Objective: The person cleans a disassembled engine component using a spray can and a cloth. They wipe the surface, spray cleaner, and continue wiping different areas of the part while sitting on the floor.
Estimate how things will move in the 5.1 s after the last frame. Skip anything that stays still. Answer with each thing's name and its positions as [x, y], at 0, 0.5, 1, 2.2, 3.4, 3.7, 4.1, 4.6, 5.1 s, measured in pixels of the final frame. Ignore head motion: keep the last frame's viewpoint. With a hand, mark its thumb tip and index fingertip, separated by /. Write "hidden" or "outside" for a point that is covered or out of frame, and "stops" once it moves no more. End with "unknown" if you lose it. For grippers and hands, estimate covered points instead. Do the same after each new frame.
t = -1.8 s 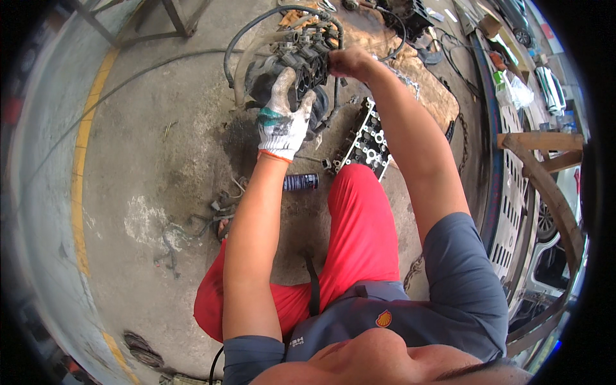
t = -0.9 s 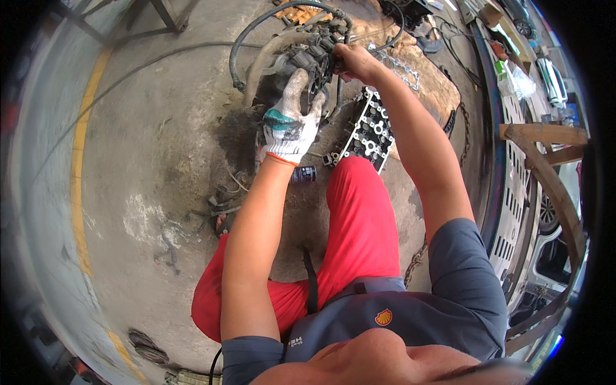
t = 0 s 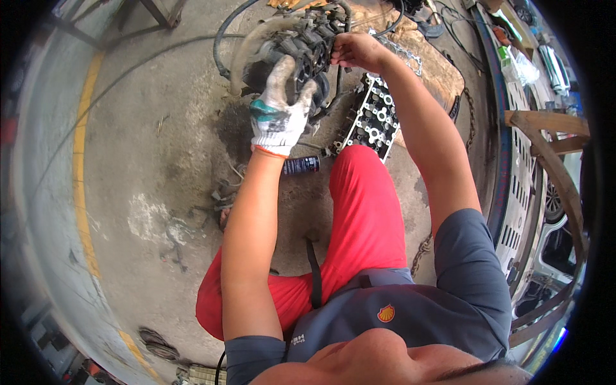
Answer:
black intake manifold with hoses: [294, 56] [300, 75] [288, 74] [287, 77] [300, 79] [298, 84] [297, 79] [298, 79] [302, 80]
dirty grey cloth: hidden [279, 140] [265, 147] [255, 137] [275, 134] [272, 132] [271, 129] stops
left hand: [311, 88]/[285, 61] [272, 83]/[245, 55] [256, 87]/[232, 64] [254, 74]/[230, 49] [261, 59]/[247, 46] [265, 60]/[249, 44] [259, 57]/[246, 42] [264, 58]/[258, 43] [269, 55]/[263, 40]
right hand: [333, 42]/[333, 49] [366, 77]/[363, 72] [337, 63]/[342, 56] [356, 126]/[357, 126] [340, 56]/[335, 48] [341, 55]/[337, 48] [346, 60]/[344, 52] [347, 56]/[342, 51] [357, 62]/[345, 59]

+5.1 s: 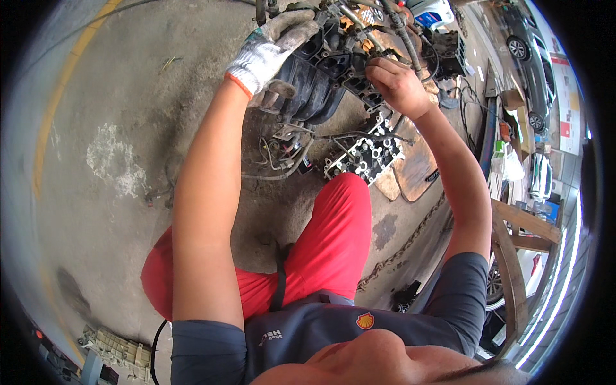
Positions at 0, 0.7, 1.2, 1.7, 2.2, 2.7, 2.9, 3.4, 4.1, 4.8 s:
black intake manifold with hoses: [322, 69] [321, 69] [324, 57] [328, 51] [328, 55] [328, 59] [329, 59] [323, 59] stops
dirty grey cloth: [275, 96] [278, 95] hidden hidden hidden hidden hidden hidden [286, 99] [289, 98]
left hand: [309, 31]/[309, 19] [298, 29]/[302, 15] [318, 24]/[305, 14] [325, 29]/[309, 19] [324, 26]/[305, 15] [320, 29]/[307, 16] [322, 29]/[308, 15] [306, 25]/[294, 13] [310, 28]/[294, 14] [313, 32]/[299, 18]
right hand: [376, 80]/[368, 71] [370, 69]/[368, 61] [368, 54]/[371, 54] [365, 55]/[373, 53] [367, 60]/[372, 55] [368, 67]/[374, 57] [365, 66]/[369, 57] [348, 93]/[351, 88] [381, 85]/[384, 80] [381, 70]/[381, 66]

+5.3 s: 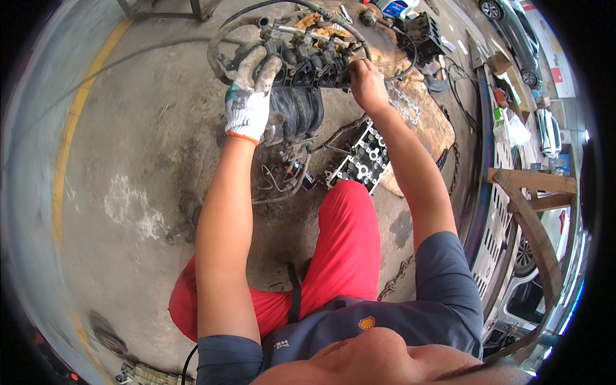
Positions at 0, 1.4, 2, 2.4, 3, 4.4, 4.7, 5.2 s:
black intake manifold with hoses: [298, 87] [296, 85] [303, 87] [306, 85] [309, 87] [333, 88] [339, 89] [361, 96]
dark aerosol spray can: [304, 178] [304, 178] [304, 178] [304, 178] [304, 178] hidden [281, 225] [399, 256]
dirty grey cloth: [271, 128] [272, 133] hidden hidden hidden [260, 100] [263, 97] hidden
left hand: [277, 63]/[263, 52] [275, 60]/[259, 52] [287, 65]/[267, 52] [289, 67]/[269, 54] [298, 67]/[278, 54] [310, 44]/[303, 26] [312, 43]/[309, 24] [350, 90]/[343, 71]
right hand: [352, 71]/[354, 68] [355, 87]/[358, 83] [350, 69]/[351, 66] [349, 66]/[353, 65] [357, 83]/[363, 81] [290, 193]/[296, 178] [273, 241]/[276, 239] [374, 280]/[375, 250]

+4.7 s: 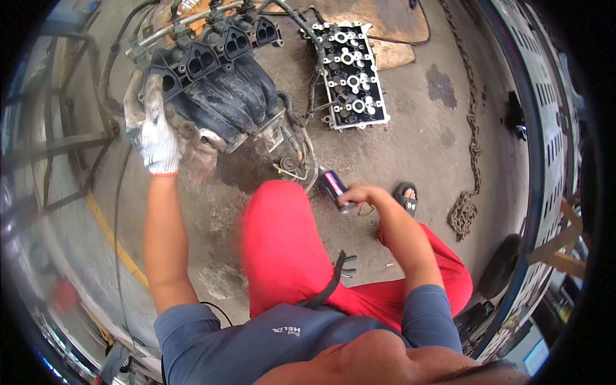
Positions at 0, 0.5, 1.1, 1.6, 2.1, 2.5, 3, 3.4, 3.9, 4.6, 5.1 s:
black intake manifold with hoses: [219, 82] [235, 68] [320, 66] [332, 77] [331, 75] [329, 72] [343, 73] [318, 69] [299, 66] [309, 68] [330, 69]
dark aerosol spray can: [335, 190] [452, 184] [431, 157] [428, 154] [410, 134] [408, 114] [427, 102] [418, 109] [416, 113] [412, 109] [414, 100]
dirty grey cloth: [195, 152] hidden hidden [280, 124] [274, 127] [272, 123] [272, 124] [273, 132] [268, 132] [275, 137] [292, 136]
left hand: [153, 87]/[135, 76] [225, 71]/[204, 60] [347, 57]/[326, 37] [323, 42]/[327, 29] [308, 44]/[323, 29] [306, 48]/[319, 28] [254, 41]/[238, 35] [285, 62]/[265, 56] [252, 59]/[244, 65] [268, 57]/[264, 61] [289, 52]/[280, 49]
right hand: [341, 208]/[344, 200] [441, 224]/[425, 175] [430, 142]/[425, 118] [417, 128]/[428, 97] [397, 110]/[396, 73] [383, 109]/[392, 68] [399, 108]/[403, 74] [395, 120]/[395, 84] [397, 126]/[398, 94] [393, 122]/[391, 92] [396, 112]/[390, 79]

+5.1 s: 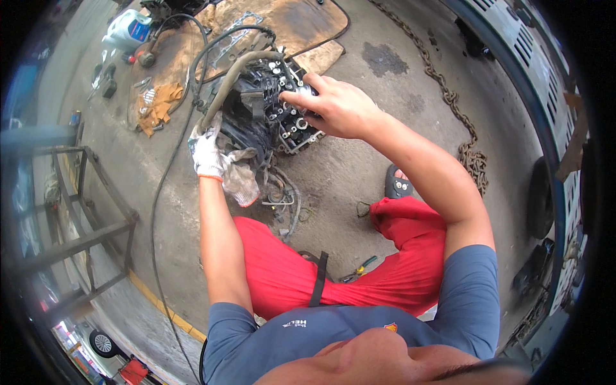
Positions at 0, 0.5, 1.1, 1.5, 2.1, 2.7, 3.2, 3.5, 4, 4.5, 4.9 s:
black intake manifold with hoses: [245, 114] [269, 91] [262, 97] [262, 99] [256, 101] [252, 105] [254, 108] stops
dark aerosol spray can: [310, 100] [327, 89] [321, 97] [320, 92] [324, 87] [322, 92] [320, 101] stops
dirty grey cloth: [239, 179] [246, 164] [241, 167] [242, 167] [235, 169] [234, 169] [238, 171] stops
left hand: [217, 115]/[213, 114] [225, 93]/[222, 94] [216, 100]/[214, 96] [216, 99]/[214, 99] [207, 110]/[205, 103] [204, 114]/[202, 106] [208, 112]/[206, 106] [210, 110]/[209, 105] [210, 110]/[209, 106] [213, 106]/[212, 104] [214, 105]/[213, 103]
right hand: [311, 117]/[282, 97] [324, 107]/[307, 82] [319, 108]/[304, 87] [318, 109]/[303, 86] [320, 104]/[306, 82] [320, 109]/[306, 88] [319, 117]/[302, 96] [319, 117]/[300, 97] [317, 116]/[300, 94] [318, 113]/[299, 92] [317, 116]/[298, 97]

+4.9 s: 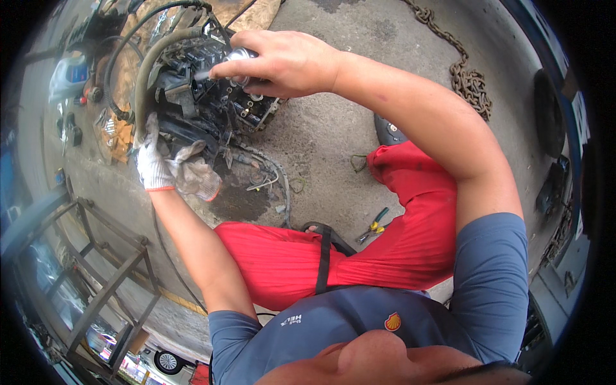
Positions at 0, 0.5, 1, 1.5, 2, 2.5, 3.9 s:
dark aerosol spray can: [243, 67] [234, 75] [244, 68] [255, 63] [257, 59] [264, 60] [243, 73]
right hand: [253, 85]/[214, 76] [251, 96]/[208, 86] [260, 89]/[221, 74] [263, 81]/[229, 68] [262, 75]/[231, 59] [265, 77]/[237, 61] [258, 90]/[219, 79]

